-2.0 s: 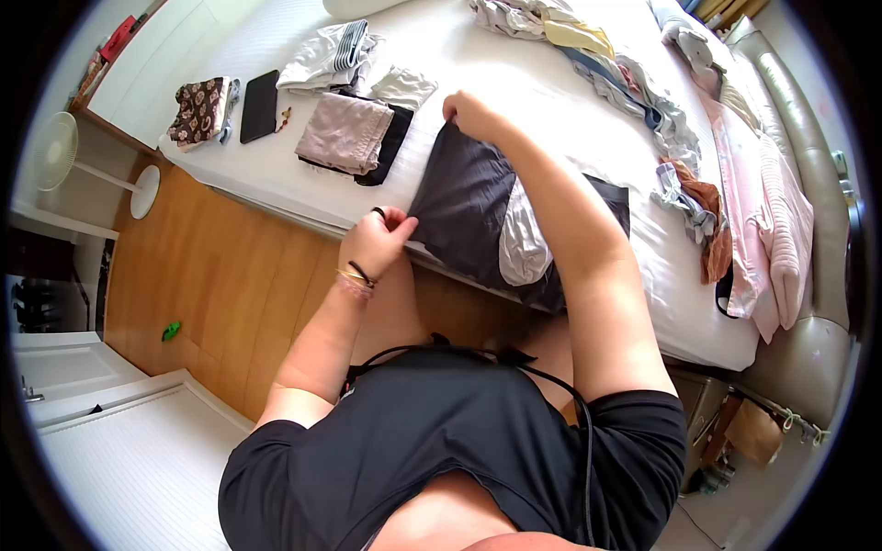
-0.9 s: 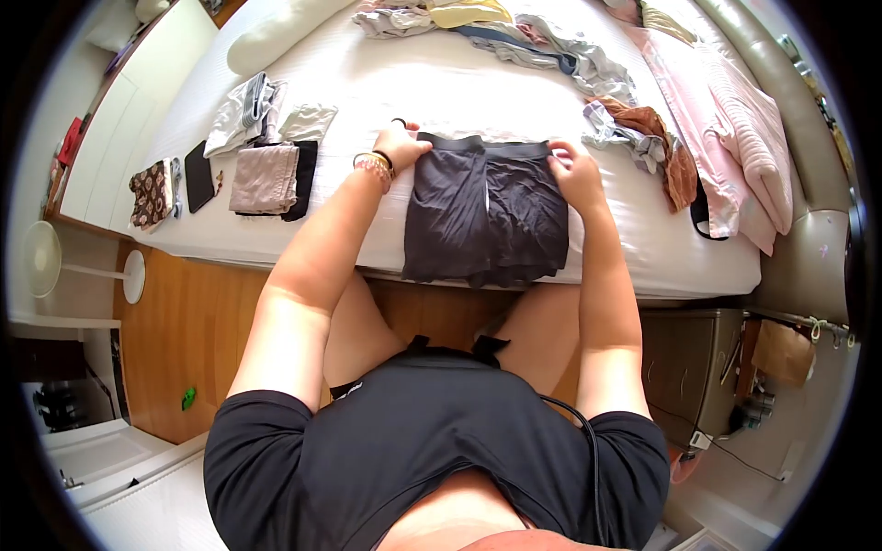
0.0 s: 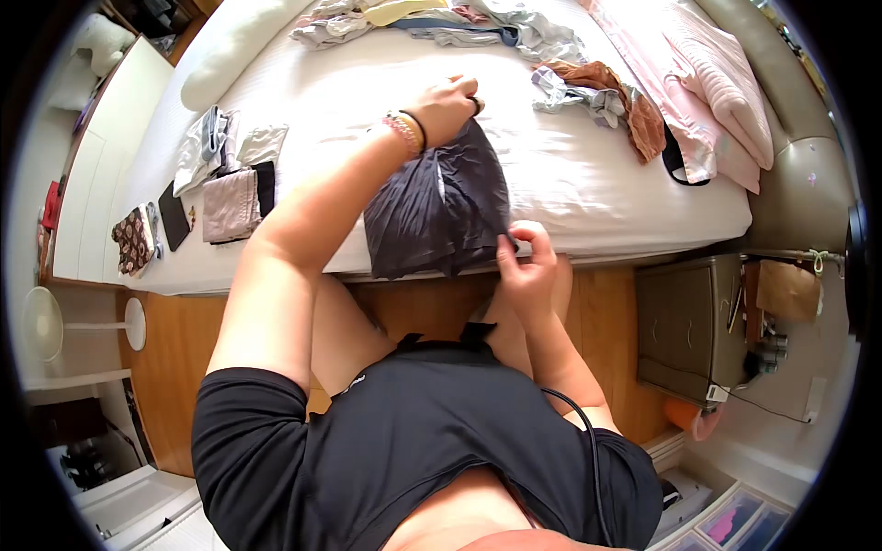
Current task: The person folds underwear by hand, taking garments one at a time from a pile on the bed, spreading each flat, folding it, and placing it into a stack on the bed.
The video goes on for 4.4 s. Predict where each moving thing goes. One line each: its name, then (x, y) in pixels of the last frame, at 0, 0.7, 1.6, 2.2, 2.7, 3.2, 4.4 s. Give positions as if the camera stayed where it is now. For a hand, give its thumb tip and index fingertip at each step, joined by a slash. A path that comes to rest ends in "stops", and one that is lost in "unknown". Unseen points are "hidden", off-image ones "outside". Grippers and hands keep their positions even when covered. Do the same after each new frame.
dark gray boxer briefs: (444, 204) (384, 192) (383, 166) (387, 200) (397, 197) (376, 200) (130, 238)
left hand: (466, 114)/(471, 112) (360, 133)/(352, 121) (354, 96)/(351, 88) (372, 178)/(376, 167) (388, 205)/(342, 168) (373, 186)/(376, 171) (128, 258)/(133, 261)
right hand: (501, 239)/(511, 233) (375, 247)/(376, 235) (419, 95)/(419, 92) (424, 174)/(417, 153) (424, 196)/(450, 156) (452, 189)/(455, 170) (443, 182)/(444, 176)

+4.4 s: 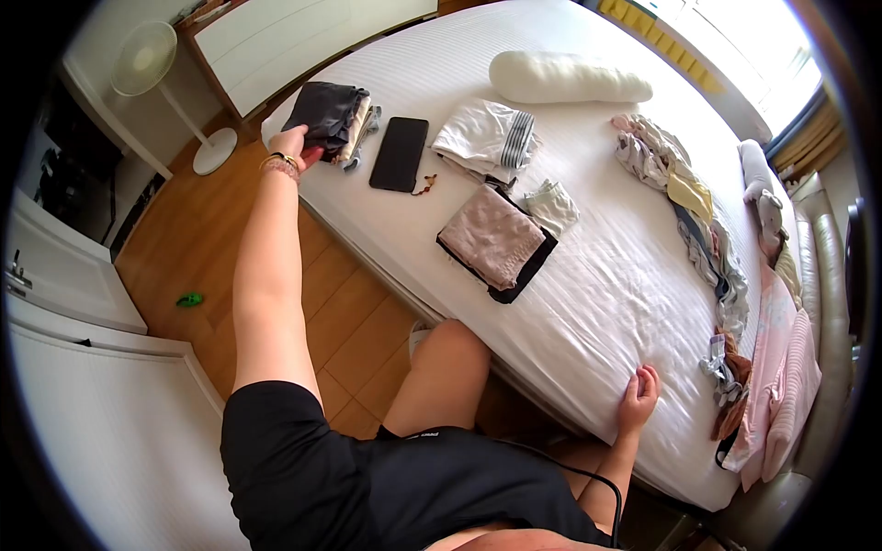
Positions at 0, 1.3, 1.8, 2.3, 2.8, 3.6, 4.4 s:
light gray boxer briefs with blue waistband: (697, 244) (685, 265) (680, 372) (700, 349) (693, 425) (713, 442) (690, 500)
left hand: (306, 127)/(305, 133) (553, 197)/(556, 182) (684, 304)/(685, 297) (685, 167)/(714, 162) (725, 277)/(726, 256) (699, 224)/(719, 259) (689, 337)/(638, 296)
right hand: (636, 377)/(638, 373) (696, 277)/(693, 281) (740, 373)/(736, 366) (771, 393)/(777, 382) (801, 430)/(811, 404) (781, 460)/(786, 450) (773, 504)/(769, 500)

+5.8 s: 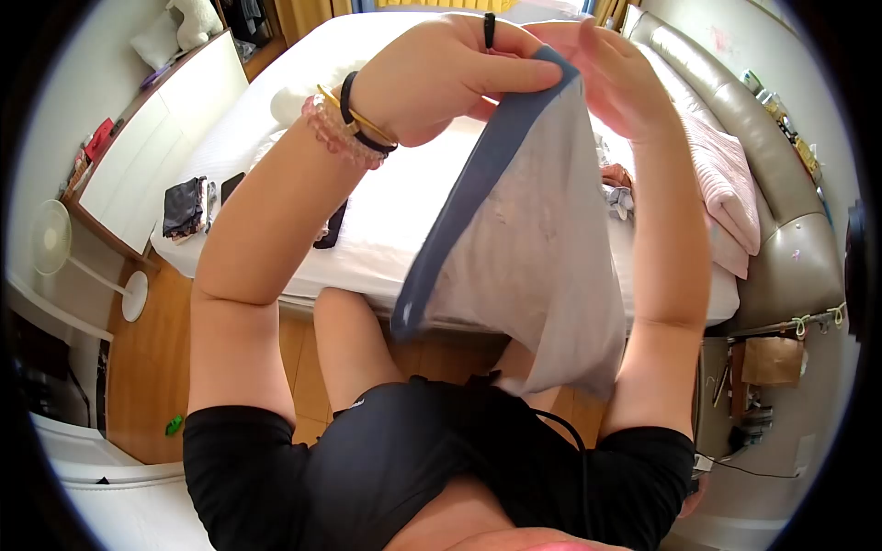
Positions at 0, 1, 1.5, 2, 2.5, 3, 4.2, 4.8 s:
light gray boxer briefs with blue waistband: (524, 234) (488, 172) (449, 211) (456, 241) (445, 239) (426, 249) (499, 250) (505, 262)
left hand: (547, 73)/(556, 72) (389, 225)/(379, 212) (211, 142)/(213, 103) (370, 162)/(363, 154) (379, 203)/(359, 177) (361, 290)/(349, 286) (483, 235)/(480, 203) (540, 194)/(568, 197)
right hand: (566, 14)/(510, 27) outside (737, 137)/(733, 122) (558, 168)/(563, 170) (493, 162)/(490, 153) (380, 175)/(375, 175) (590, 266)/(588, 266) (564, 304)/(564, 300)

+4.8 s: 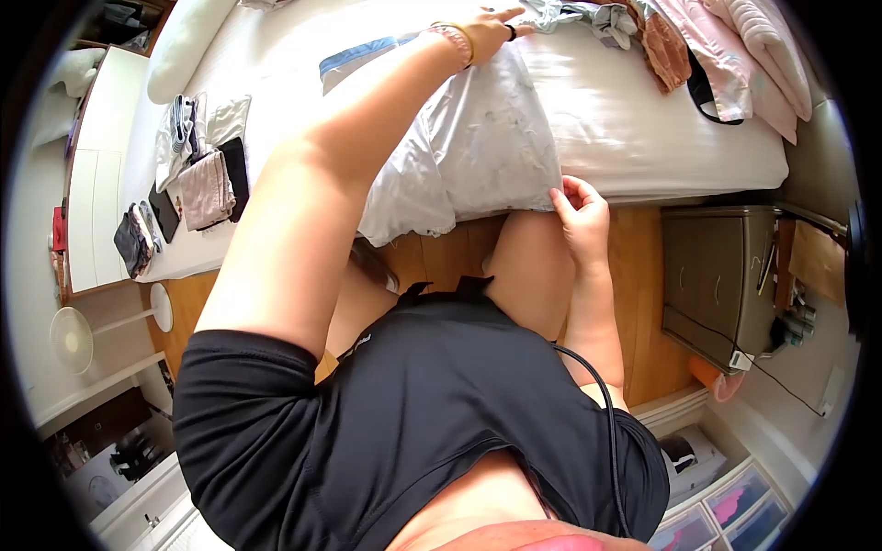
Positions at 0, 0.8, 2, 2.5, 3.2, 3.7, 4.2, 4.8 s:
light gray boxer briefs with blue waistband: (462, 138) (373, 143) (360, 91) (345, 149) (360, 159) (112, 151) (172, 135) (164, 135)
left hand: (484, 34)/(530, 28) (341, 27)/(348, 18) (294, 17)/(289, 17) (303, 160)/(313, 143) (324, 155)/(337, 149) (98, 170)/(102, 155) (171, 147)/(177, 137) (228, 35)/(232, 35)
right hand: (553, 188)/(554, 180) (402, 265)/(385, 254) outside (412, 144)/(391, 129) (415, 126)/(413, 121) (362, 128)/(353, 125) (378, 129)/(370, 129) (397, 103)/(395, 92)

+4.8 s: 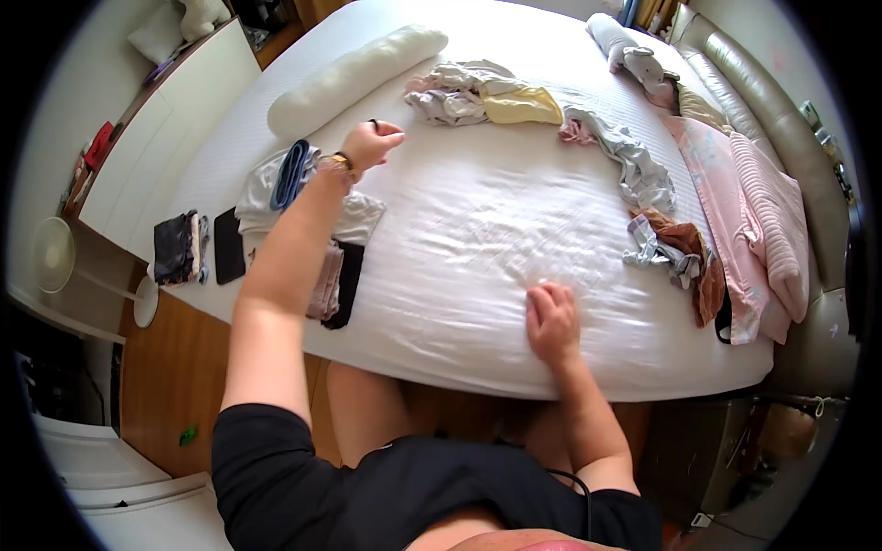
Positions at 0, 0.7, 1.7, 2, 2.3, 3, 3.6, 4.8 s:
pale pink briefs: (445, 105) (456, 206) (447, 306) (469, 355) (477, 453) (502, 371) (478, 299) (504, 365)
left hand: (401, 134)/(400, 133) (416, 229)/(428, 203) (392, 335)/(394, 302) (449, 366)/(423, 302) (490, 372)/(497, 388) (487, 244)/(478, 205) (419, 343)/(419, 330) (370, 295)/(378, 283)
right hand: (533, 303)/(534, 292) (542, 298)/(543, 290) (453, 355)/(458, 337) (529, 348)/(512, 340) (500, 456)/(502, 443) (602, 272)/(603, 243) (523, 368)/(534, 347) (662, 314)/(657, 306)

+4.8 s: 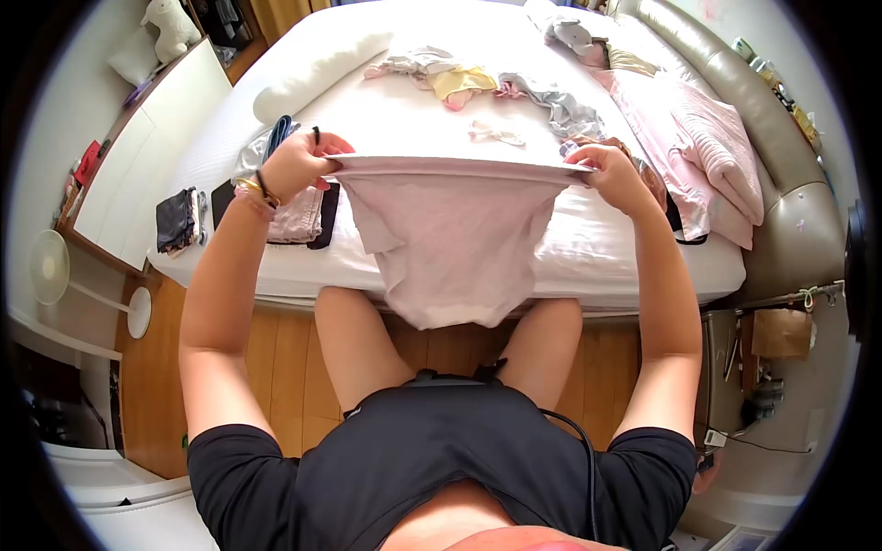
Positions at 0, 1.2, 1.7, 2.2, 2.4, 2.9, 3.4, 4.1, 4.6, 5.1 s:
pale pink briefs: (455, 234) (457, 214) (452, 209) (466, 229) (467, 232) (476, 225) (491, 260) (474, 228) (460, 211) (462, 220)
left hand: (342, 162)/(347, 156) (476, 318)/(488, 285) (383, 261)/(394, 243) (418, 296)/(437, 278) (417, 288)/(425, 278) (427, 230)/(428, 217) (525, 179)/(549, 166) (376, 160)/(376, 143) (464, 271)/(464, 232) (463, 265)/(446, 245)
right hand: (576, 171)/(571, 167) (547, 188)/(551, 178) (456, 284)/(448, 273) (505, 309)/(498, 301) (509, 315)/(502, 308) (521, 273)/(518, 267) (562, 315)/(554, 309) (571, 170)/(570, 165) (478, 263)/(476, 238) (481, 266)/(484, 254)

